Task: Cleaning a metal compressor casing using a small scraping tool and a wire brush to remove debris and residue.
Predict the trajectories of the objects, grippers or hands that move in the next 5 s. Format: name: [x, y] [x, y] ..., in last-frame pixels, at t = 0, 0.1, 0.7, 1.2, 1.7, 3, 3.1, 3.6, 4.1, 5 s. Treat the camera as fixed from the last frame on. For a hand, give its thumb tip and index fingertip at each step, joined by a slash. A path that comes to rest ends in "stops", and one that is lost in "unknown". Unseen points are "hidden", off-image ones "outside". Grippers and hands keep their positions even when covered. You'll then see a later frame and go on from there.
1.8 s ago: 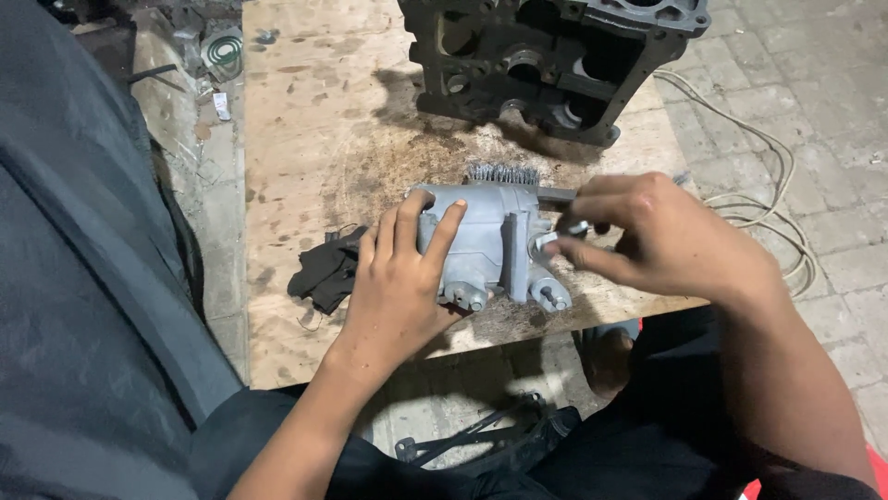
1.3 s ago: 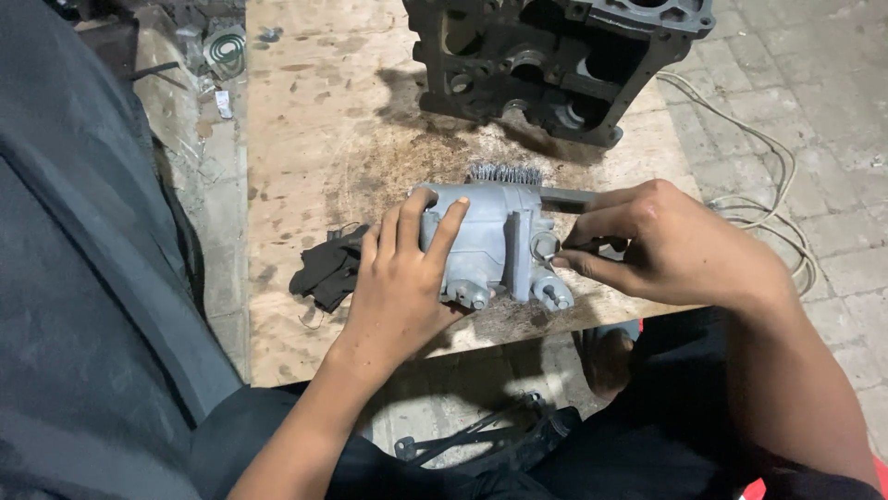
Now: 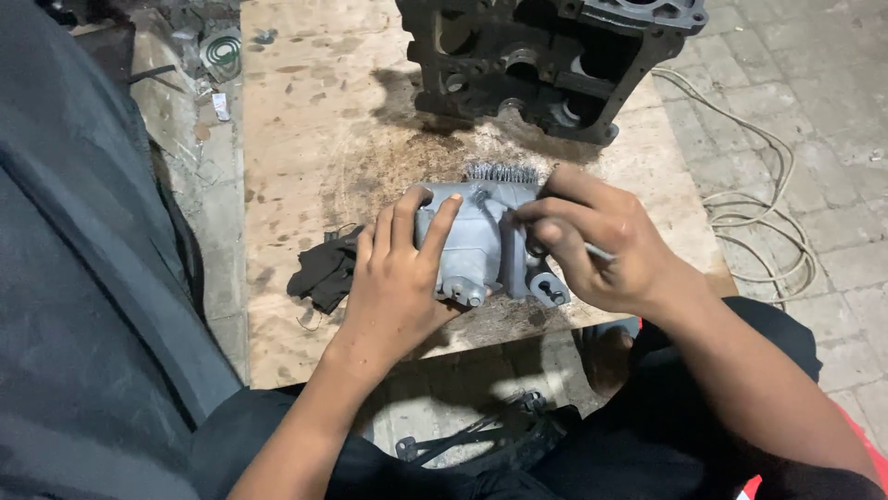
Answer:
small metal-handled wire brush: [544, 228] [549, 225] [578, 244] [612, 254] [599, 221] [543, 310] [536, 324] [536, 315] [539, 326] [544, 316]
left hand: [475, 287]/[452, 195] [479, 290]/[454, 194] [471, 289]/[456, 196] [455, 290]/[456, 198] [460, 294]/[456, 196] [443, 287]/[456, 199] [441, 289]/[455, 197] [446, 289]/[455, 199] [439, 288]/[456, 198] [468, 294]/[456, 198]
right hand: [537, 221]/[518, 221] [542, 218]/[514, 182] [577, 236]/[554, 237] [608, 245]/[569, 252] [596, 211]/[570, 204] [544, 322]/[517, 301] [528, 328]/[533, 327] [536, 327]/[530, 317] [537, 342]/[545, 331] [538, 318]/[533, 308]

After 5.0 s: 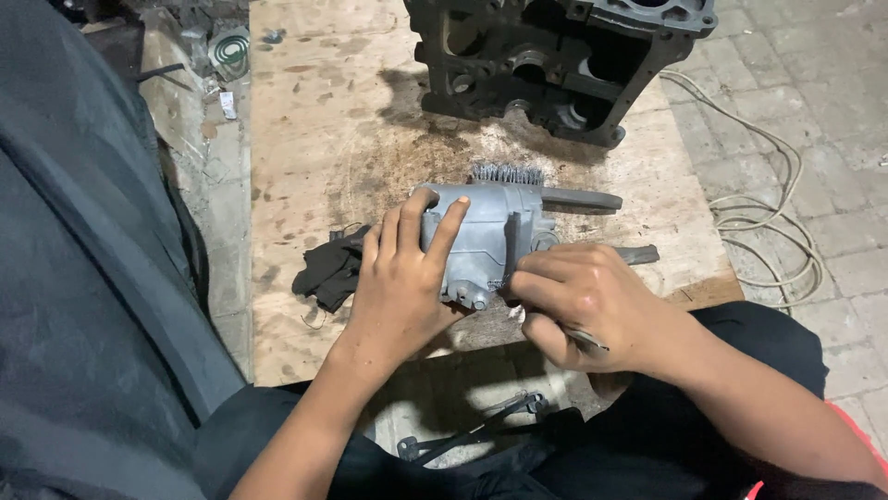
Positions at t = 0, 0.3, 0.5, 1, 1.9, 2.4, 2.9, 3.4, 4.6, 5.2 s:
small metal-handled wire brush: [547, 314] [547, 315] [546, 322] [555, 309] [536, 200] [539, 177] [476, 219] [483, 222] [467, 318] [500, 309]
left hand: [471, 292]/[460, 196] [447, 291]/[462, 198] [463, 292]/[462, 196] [441, 310]/[441, 188] [443, 305]/[442, 191] [446, 306]/[445, 189] [445, 300]/[444, 191] [443, 301]/[451, 195] [430, 293]/[450, 194] [449, 304]/[453, 194]
right hand: [541, 316]/[535, 305] [528, 313]/[527, 299] [523, 310]/[518, 295] [521, 296]/[524, 284] [550, 236]/[523, 163] [512, 241]/[525, 197] [481, 265]/[490, 234] [482, 249]/[496, 232] [470, 314]/[471, 310] [488, 309]/[479, 294]

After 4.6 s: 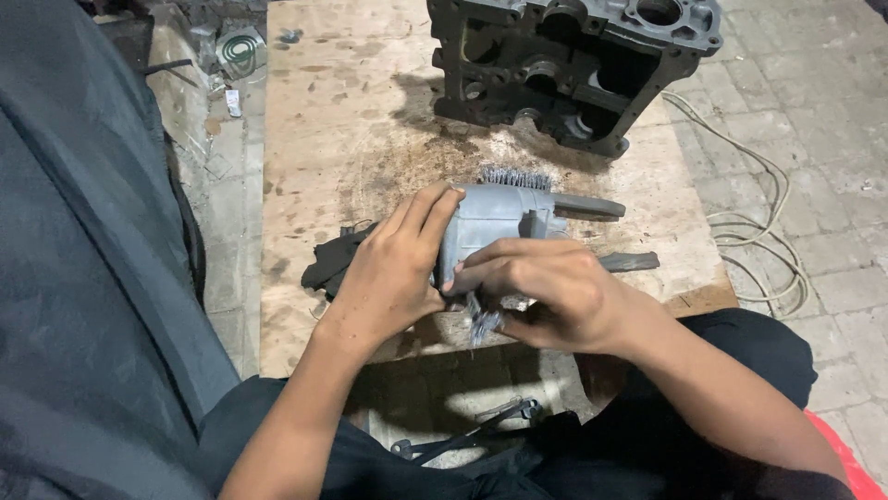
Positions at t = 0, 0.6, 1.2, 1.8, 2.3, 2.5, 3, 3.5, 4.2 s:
small metal-handled wire brush: [476, 306] [508, 297] [505, 301] [517, 286] [512, 276] [518, 279] [627, 215] [582, 209] [570, 217]
left hand: [434, 288]/[459, 192] [452, 300]/[462, 192] [446, 295]/[462, 192] [433, 293]/[461, 190] [436, 295]/[461, 190] [445, 301]/[462, 191] [452, 304]/[451, 189] [459, 283]/[438, 169] [458, 282]/[435, 169]
right hand: [478, 303]/[480, 297] [496, 297]/[489, 281] [492, 320]/[479, 290] [495, 297]/[488, 272] [497, 282]/[486, 261] [496, 281]/[487, 267] [598, 208]/[612, 192] [566, 217]/[571, 189] [559, 219]/[544, 198]

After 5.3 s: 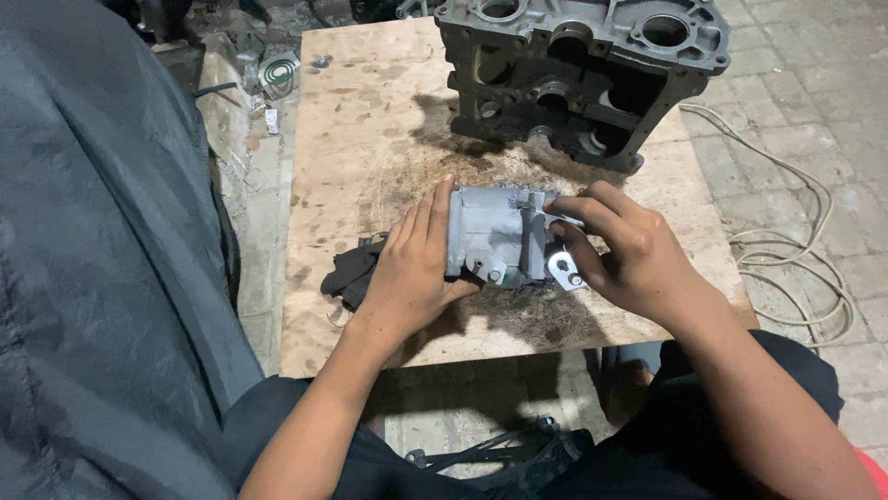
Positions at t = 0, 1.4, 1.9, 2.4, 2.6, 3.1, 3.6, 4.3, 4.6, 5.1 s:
left hand: [474, 286]/[448, 178] [471, 288]/[449, 178] [474, 286]/[449, 177] [471, 288]/[449, 178] [471, 287]/[449, 178] [473, 287]/[447, 179] [471, 289]/[444, 178] [462, 256]/[412, 202] [395, 232]/[397, 230] [386, 247]/[394, 245]

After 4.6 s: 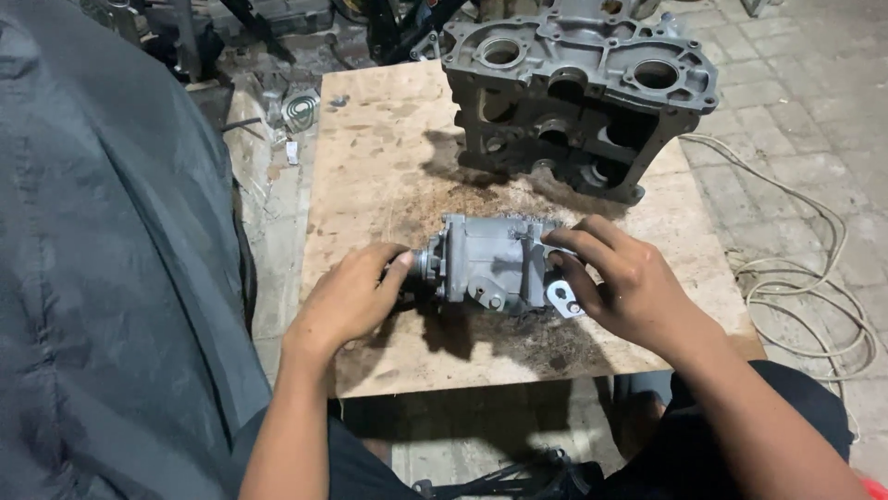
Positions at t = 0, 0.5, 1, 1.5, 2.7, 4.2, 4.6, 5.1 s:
grey metal compressor casing: [497, 262] [492, 263] [492, 272] [493, 270] [494, 286] [490, 282] [487, 279] [497, 277]
small metal-handled wire brush: [570, 251] [564, 252] [560, 262] [563, 255] [558, 277] [515, 279] [506, 272] [519, 297]
left hand: [400, 258]/[403, 256] [392, 272]/[401, 269] [389, 281]/[395, 280] [392, 275]/[396, 261] [468, 342]/[465, 246] [467, 311]/[469, 227] [461, 312]/[466, 229] [430, 309]/[465, 237]
right hand: [565, 256]/[547, 236] [561, 258]/[544, 238] [559, 262]/[537, 251] [555, 259]/[540, 243] [557, 281]/[535, 268] [478, 259]/[505, 289] [473, 240]/[494, 271] [475, 274]/[492, 315]

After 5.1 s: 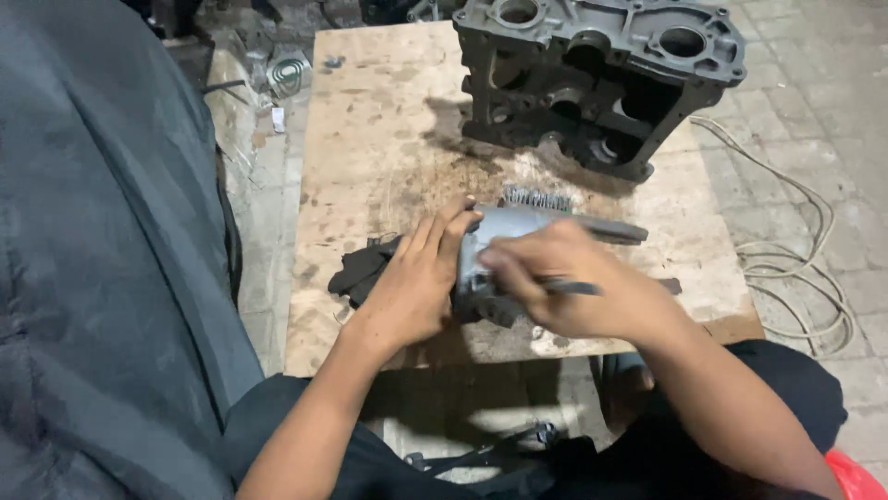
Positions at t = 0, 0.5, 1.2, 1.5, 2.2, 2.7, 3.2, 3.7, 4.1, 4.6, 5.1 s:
small metal-handled wire brush: [541, 281] [536, 245] [521, 262] [527, 263] [529, 271] [543, 273] [540, 260] [540, 311] [527, 290] [527, 302] [533, 302]
left hand: [435, 290]/[477, 215] [458, 299]/[480, 211] [457, 299]/[478, 218] [467, 305]/[481, 215] [436, 306]/[478, 219] [442, 302]/[479, 208] [475, 299]/[471, 208] [475, 291]/[473, 208] [440, 292]/[475, 208] [439, 284]/[476, 208] [446, 282]/[475, 209]
right hand: [496, 255]/[509, 299] [507, 215]/[527, 247] [488, 248]/[513, 269] [516, 234]/[513, 243] [488, 257]/[520, 293] [500, 242]/[520, 288] [507, 238]/[527, 266] [492, 298]/[514, 318] [483, 291]/[497, 307] [483, 291]/[498, 303] [486, 292]/[511, 310]

